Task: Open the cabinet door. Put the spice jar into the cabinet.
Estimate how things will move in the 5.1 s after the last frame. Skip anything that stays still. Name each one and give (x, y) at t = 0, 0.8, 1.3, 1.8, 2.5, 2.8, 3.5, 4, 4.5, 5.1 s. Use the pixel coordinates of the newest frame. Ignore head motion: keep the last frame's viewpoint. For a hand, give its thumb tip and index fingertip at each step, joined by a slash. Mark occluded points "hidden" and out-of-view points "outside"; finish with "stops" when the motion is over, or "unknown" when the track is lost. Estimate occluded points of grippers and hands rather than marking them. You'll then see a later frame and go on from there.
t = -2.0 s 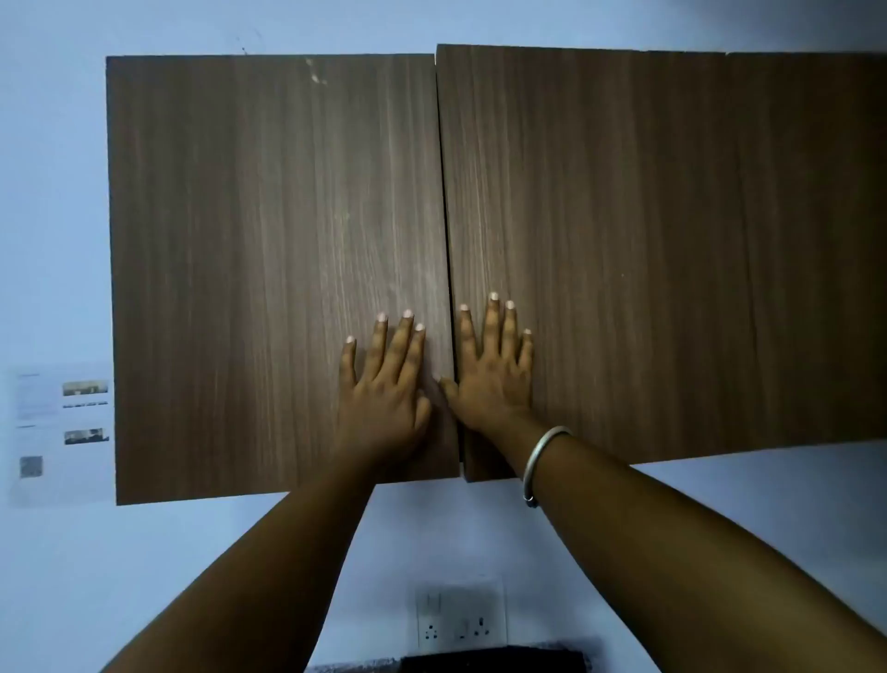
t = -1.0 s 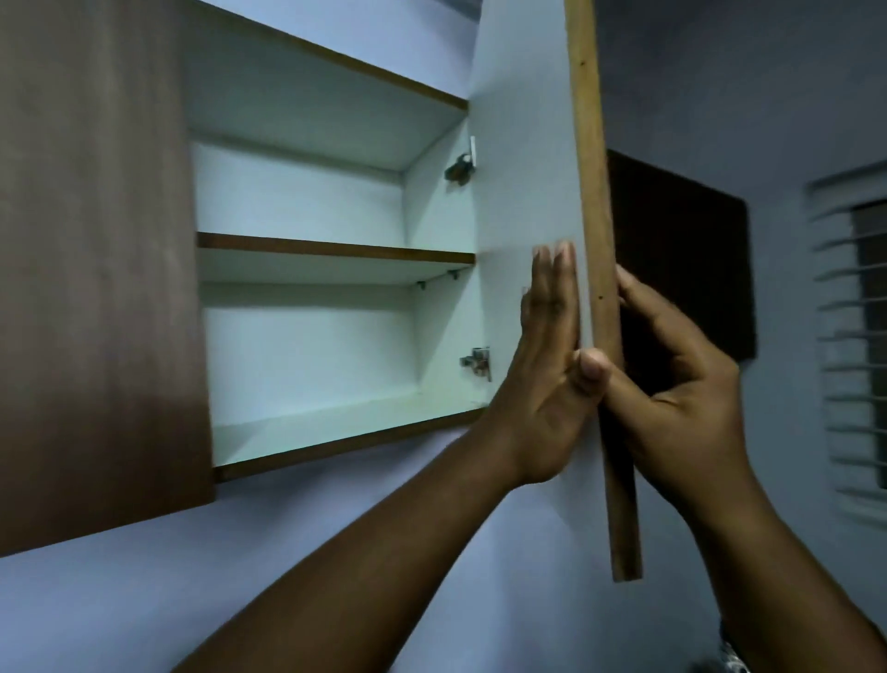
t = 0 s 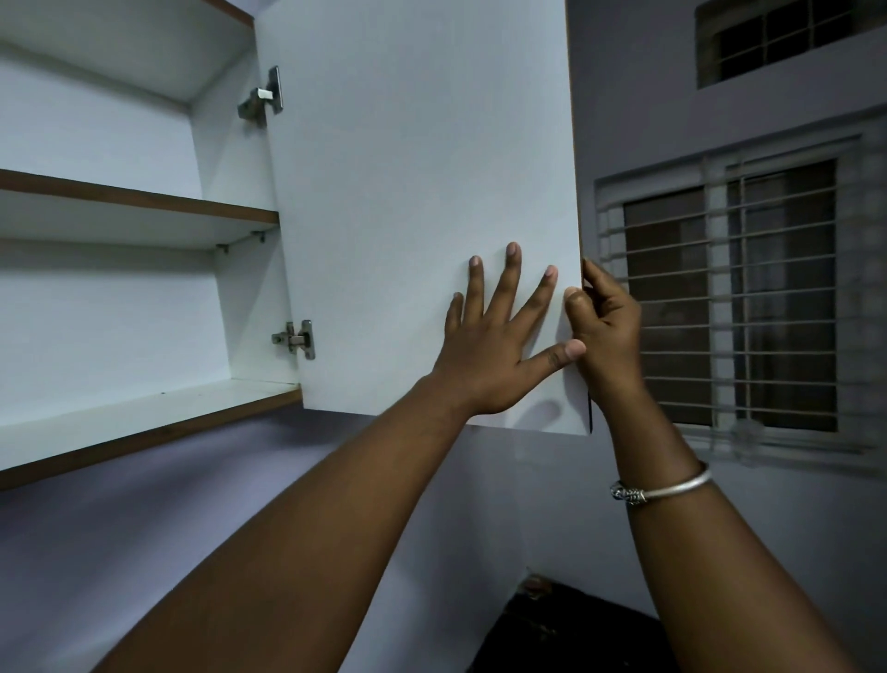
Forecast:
wooden cabinet door, right-hinged: (427, 208) (383, 229) (383, 229) hidden hidden hidden hidden hidden hidden hidden
left hand: (573, 345)/(548, 267) (124, 350)/(112, 283) outside unknown
right hand: (572, 291)/(576, 257) (155, 312)/(151, 299) outside outside unknown

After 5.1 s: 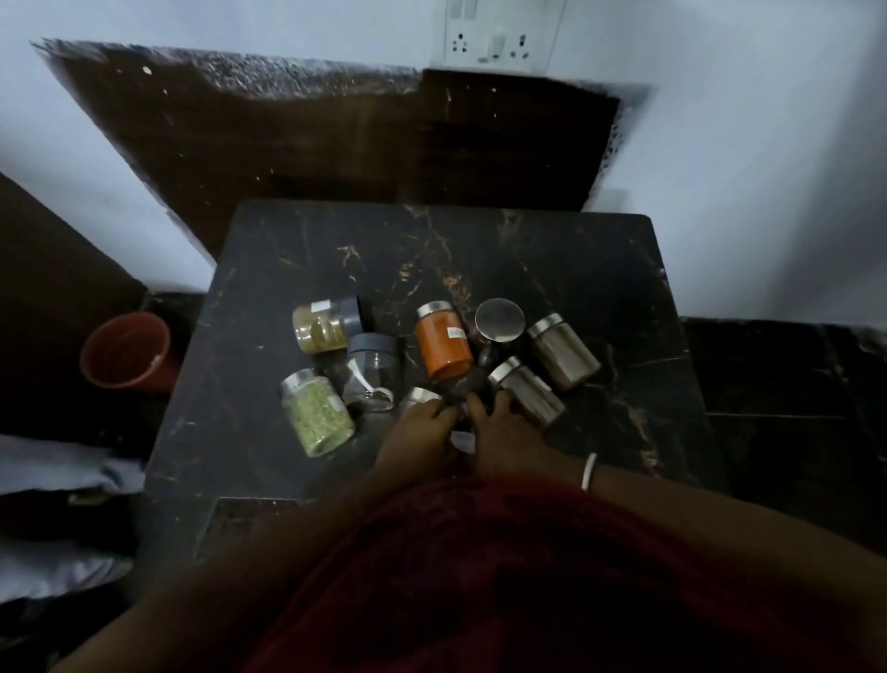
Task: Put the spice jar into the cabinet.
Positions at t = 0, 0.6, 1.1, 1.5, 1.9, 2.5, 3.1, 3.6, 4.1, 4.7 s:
garam masala jar with grey lid: (464, 433) (490, 214) hidden hidden hidden outside outside outside stops
left hand: (459, 446)/(458, 411) (450, 213)/(438, 139) unknown
right hand: (450, 440)/(465, 388) (458, 277)/(482, 152) unknown

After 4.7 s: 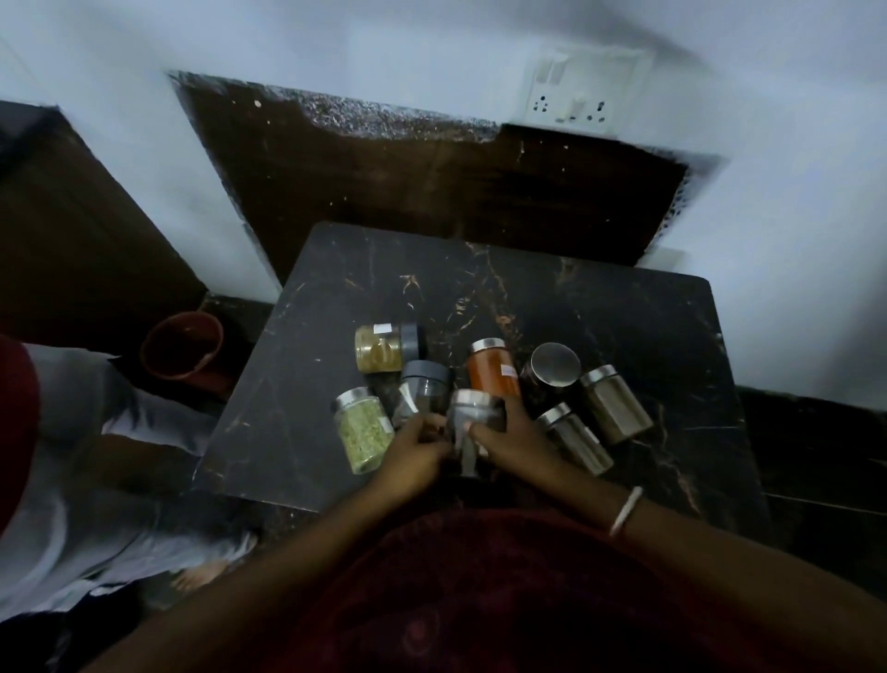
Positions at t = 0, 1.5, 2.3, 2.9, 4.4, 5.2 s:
cloves jar with silver lid: (475, 430) (611, 279) hidden outside hidden hidden
red chilli powder jar: (493, 372) (493, 372) hidden hidden (497, 383) (477, 323)
left hand: (450, 452)/(453, 433) (539, 184)/(587, 160) unknown
right hand: (467, 424)/(485, 394) (647, 313)/(683, 159) unknown

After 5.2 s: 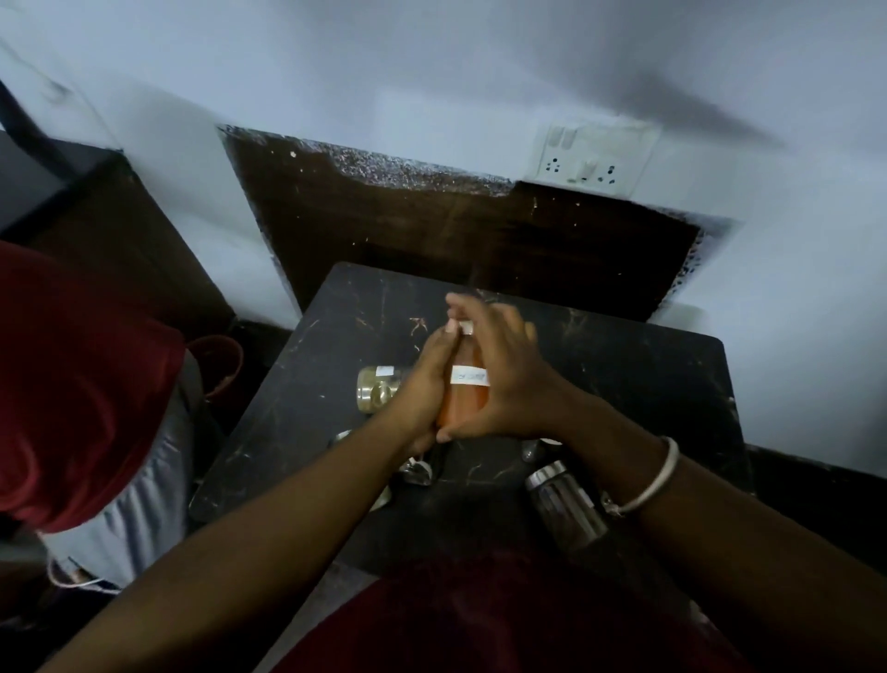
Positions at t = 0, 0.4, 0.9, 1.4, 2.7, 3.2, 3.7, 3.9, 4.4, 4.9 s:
red chilli powder jar: (467, 379) (494, 334) (501, 264) outside outside stops
black pepper jar with silver lid: (542, 452) (542, 452) (542, 452) (542, 452) (542, 452) (542, 452) (553, 432) (544, 436) (542, 303) (639, 286)
left hand: (459, 323)/(481, 328) (474, 254)/(528, 274) (472, 149)/(534, 175) unknown
right hand: (439, 436)/(447, 299) (464, 392)/(510, 246) (466, 326)/(528, 94) unknown

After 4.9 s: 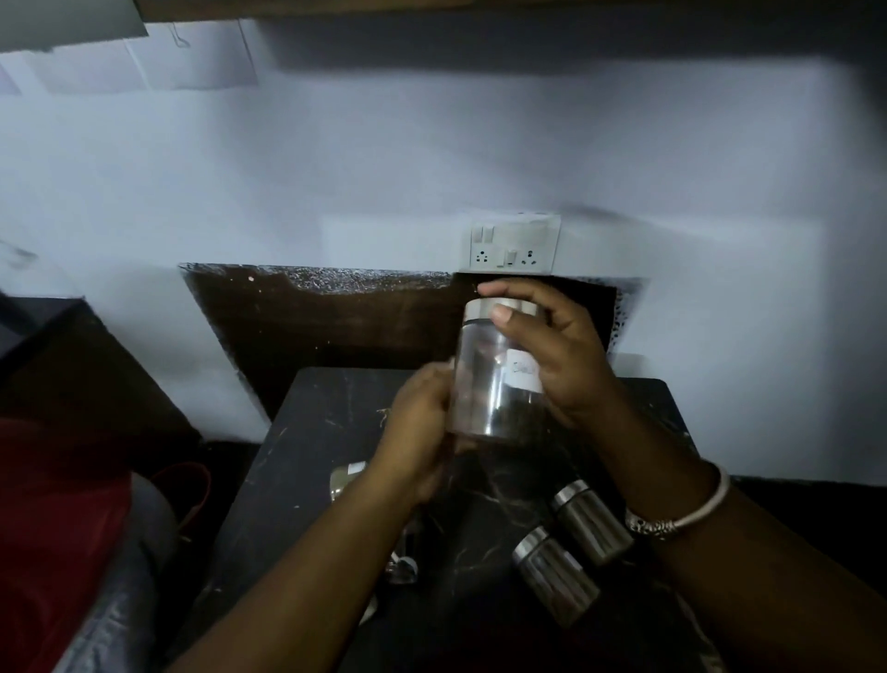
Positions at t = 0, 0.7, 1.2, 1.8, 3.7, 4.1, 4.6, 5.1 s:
black pepper jar with silver lid: (498, 370) (491, 348) (471, 98) outside hidden hidden hidden hidden
cinnamon jar with silver lid: (556, 576) (556, 576) hidden hidden (553, 575) (552, 565) (490, 478) (540, 426)
left hand: (457, 356)/(489, 374) (445, 300)/(491, 300) (429, 113)/(473, 123) outside (482, 546)/(495, 551) (513, 579)/(522, 599) (477, 446)/(539, 455) (493, 372)/(522, 374)
right hand: (491, 312)/(481, 293) (526, 267)/(471, 262) (461, 198)/(512, 25) outside (520, 569)/(533, 524) (540, 591)/(533, 527) (517, 535)/(551, 396) (540, 533)/(553, 342)

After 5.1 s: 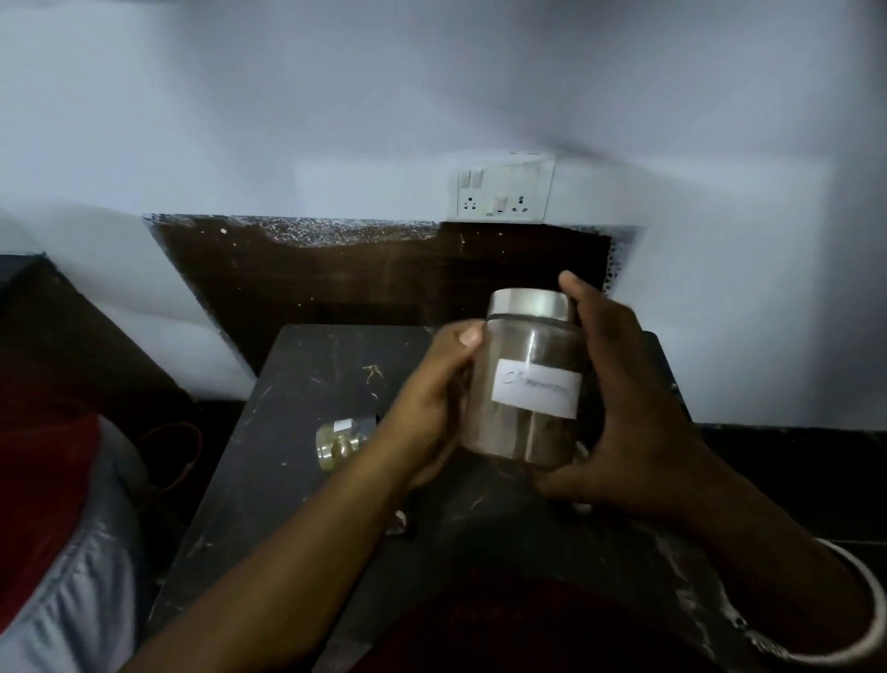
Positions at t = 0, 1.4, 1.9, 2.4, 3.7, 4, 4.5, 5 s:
cinnamon jar with silver lid: (527, 379) outside outside outside hidden hidden hidden hidden
cinnamon jar with silver lid: hidden hidden hidden hidden (572, 472) (522, 434) (526, 397) (542, 372)
left hand: (476, 321)/(509, 324) outside outside outside (505, 497)/(517, 485) (500, 423)/(501, 426) (514, 333)/(527, 337) (489, 280)/(535, 296)
right hand: (525, 488)/(542, 287) outside outside outside (557, 503)/(573, 429) (528, 438)/(498, 435) (558, 394)/(551, 351) (562, 402)/(598, 285)

